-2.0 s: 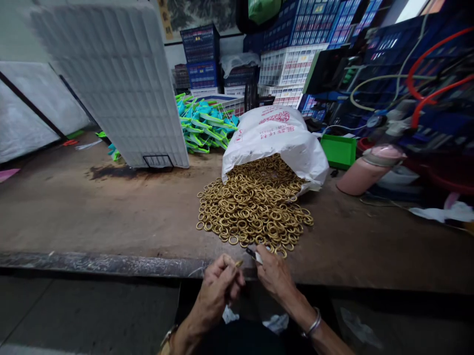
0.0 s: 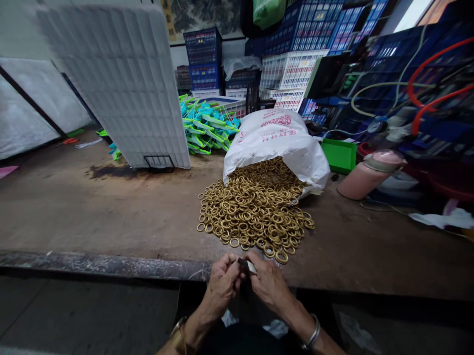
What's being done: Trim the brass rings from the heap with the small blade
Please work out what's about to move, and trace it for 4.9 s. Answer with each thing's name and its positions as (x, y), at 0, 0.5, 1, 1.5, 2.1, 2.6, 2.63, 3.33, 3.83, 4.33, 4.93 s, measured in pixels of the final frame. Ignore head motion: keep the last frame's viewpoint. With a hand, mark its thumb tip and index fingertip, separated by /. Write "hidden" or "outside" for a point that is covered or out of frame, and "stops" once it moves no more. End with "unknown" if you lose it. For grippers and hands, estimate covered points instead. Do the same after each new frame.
small blade with white-wrapped handle: (248, 265) (244, 255) (232, 251) (252, 252) (249, 251) (244, 262) (244, 262) (242, 248) (252, 242) (268, 233) (251, 247)
small bunch of brass rings: hidden (225, 290) (209, 279) hidden hidden hidden hidden (220, 286) (220, 277) hidden hidden
brass ring: hidden hidden hidden (236, 255) (237, 260) (233, 261) (233, 261) (228, 267) hidden hidden hidden
brass ring: hidden hidden hidden hidden hidden hidden hidden hidden hidden (251, 244) (242, 238)
left hand: (241, 260)/(239, 269) (232, 268)/(235, 279) (212, 258)/(214, 267) (234, 255)/(234, 252) (236, 259)/(236, 271) (230, 258)/(230, 268) (230, 258)/(230, 267) (226, 260)/(232, 271) (225, 256)/(227, 264) (243, 238)/(242, 238) (243, 232)/(242, 238)
right hand: (254, 269)/(245, 267) (256, 263)/(246, 254) (244, 254)/(237, 247) (241, 254)/(245, 261) (237, 254)/(241, 262) (242, 263)/(238, 267) (244, 266)/(237, 268) (255, 255)/(245, 238) (258, 245)/(251, 242) (254, 235)/(260, 244) (245, 246)/(242, 238)

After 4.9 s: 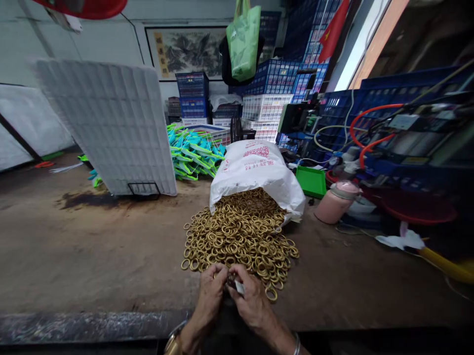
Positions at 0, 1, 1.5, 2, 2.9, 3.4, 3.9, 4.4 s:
small blade with white-wrapped handle: (238, 286) (244, 281) (247, 274) (246, 279) (243, 279) (232, 276) (237, 281) (237, 285)
brass ring: hidden hidden hidden hidden hidden (218, 286) (223, 293) (226, 299)
left hand: (229, 269)/(229, 275) (231, 271)/(230, 275) (233, 278)/(231, 281) (235, 285)/(234, 293) (229, 291)/(229, 299) (212, 281)/(217, 290) (217, 293)/(213, 293) (224, 295)/(220, 294)
right hand: (232, 285)/(229, 275) (234, 276)/(234, 283) (235, 273)/(236, 281) (235, 275)/(238, 286) (252, 290)/(242, 283) (224, 279)/(222, 294) (225, 284)/(226, 291) (226, 286)/(227, 295)

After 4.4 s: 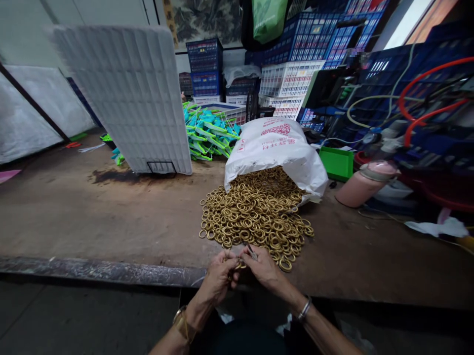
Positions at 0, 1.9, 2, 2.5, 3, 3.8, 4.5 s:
small blade with white-wrapped handle: (252, 253) (292, 263) (296, 262) (279, 265) (269, 271) (258, 282) (263, 255)
brass ring: hidden (286, 266) (286, 266) (262, 277) (258, 277) (251, 280) (246, 286)
right hand: (241, 253)/(242, 261) (296, 265)/(292, 263) (293, 263)/(291, 263) (265, 272)/(266, 274) (258, 273)/(260, 282) (269, 294)/(256, 286) (272, 260)/(265, 245)

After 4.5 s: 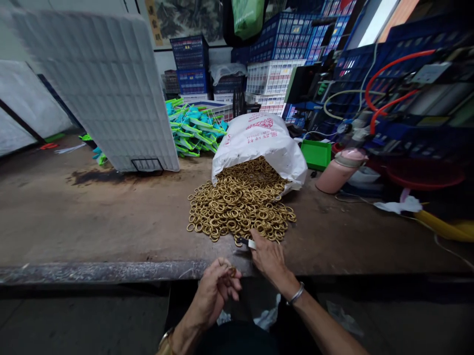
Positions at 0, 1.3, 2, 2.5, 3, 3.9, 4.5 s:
small blade with white-wrapped handle: (249, 243) (250, 240) (250, 244) (239, 256) (235, 258) (245, 244) (255, 238)
brass ring: hidden (235, 248) (235, 251) (230, 253) (228, 257) (224, 264) hidden
left hand: (229, 263)/(232, 268) (232, 253)/(238, 250) (231, 250)/(233, 262) (231, 253)/(229, 261) (228, 259)/(229, 270) (222, 267)/(227, 274) (217, 260)/(223, 265)
right hand: (258, 246)/(251, 233) (237, 245)/(241, 251) (240, 245)/(239, 251) (249, 264)/(235, 258) (246, 263)/(237, 259) (251, 246)/(249, 242) (246, 238)/(249, 245)

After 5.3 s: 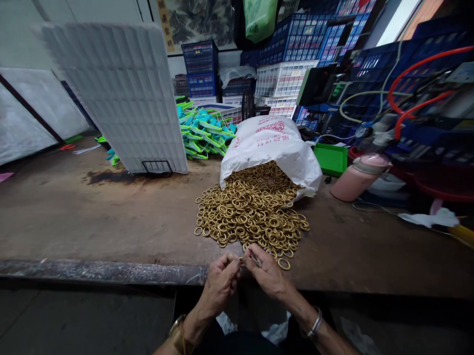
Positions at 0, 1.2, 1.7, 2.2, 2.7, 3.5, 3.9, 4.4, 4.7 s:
small blade with white-wrapped handle: (255, 258) (244, 267) (255, 256) (248, 251) (264, 252) (256, 256) (246, 268) (255, 258) (249, 251)
brass ring: (242, 259) (235, 264) (240, 270) hidden hidden hidden hidden hidden hidden
brass ring: hidden hidden hidden hidden (245, 252) (241, 262) (237, 263) (241, 273) hidden
left hand: (240, 260)/(238, 269) (238, 262)/(236, 271) (237, 270)/(238, 279) (228, 264)/(231, 265) (236, 257)/(237, 256) (235, 261)/(238, 277) (239, 263)/(237, 272) (238, 268)/(240, 281) (229, 262)/(232, 271)
right hand: (244, 256)/(248, 264) (255, 276)/(242, 267) (263, 265)/(254, 257) (258, 256)/(252, 250) (249, 250)/(249, 259) (245, 254)/(246, 266) (256, 278)/(243, 269) (260, 267)/(253, 260) (254, 256)/(251, 249)

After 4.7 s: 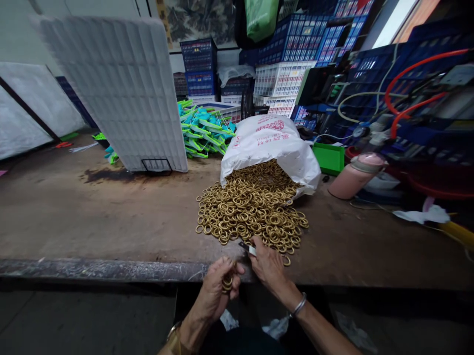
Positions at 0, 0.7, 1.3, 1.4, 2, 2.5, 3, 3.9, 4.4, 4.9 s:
small blade with white-wrapped handle: (250, 248) (267, 243) (256, 249) (256, 247) (247, 258) (252, 250) (248, 247) (253, 252) (247, 264) (247, 264)
small bunch of brass rings: (227, 283) (236, 265) hidden hidden hidden (224, 273) (222, 273) hidden hidden hidden
brass ring: hidden (247, 248) (244, 251) (244, 252) (242, 249) (229, 258) hidden hidden hidden hidden
left hand: (231, 258)/(234, 267) (240, 250)/(241, 251) (243, 252)/(244, 266) (242, 251)/(242, 265) (242, 250)/(240, 260) (228, 251)/(232, 262) (227, 254)/(227, 259) (239, 257)/(240, 268) (240, 256)/(238, 265) (240, 263)/(240, 273)
right hand: (255, 253)/(252, 246) (252, 242)/(253, 250) (246, 246)/(249, 255) (247, 245)/(249, 255) (256, 264)/(245, 260) (256, 254)/(251, 248) (252, 251)/(251, 247) (242, 252)/(246, 259) (254, 270)/(244, 267) (263, 270)/(252, 261)

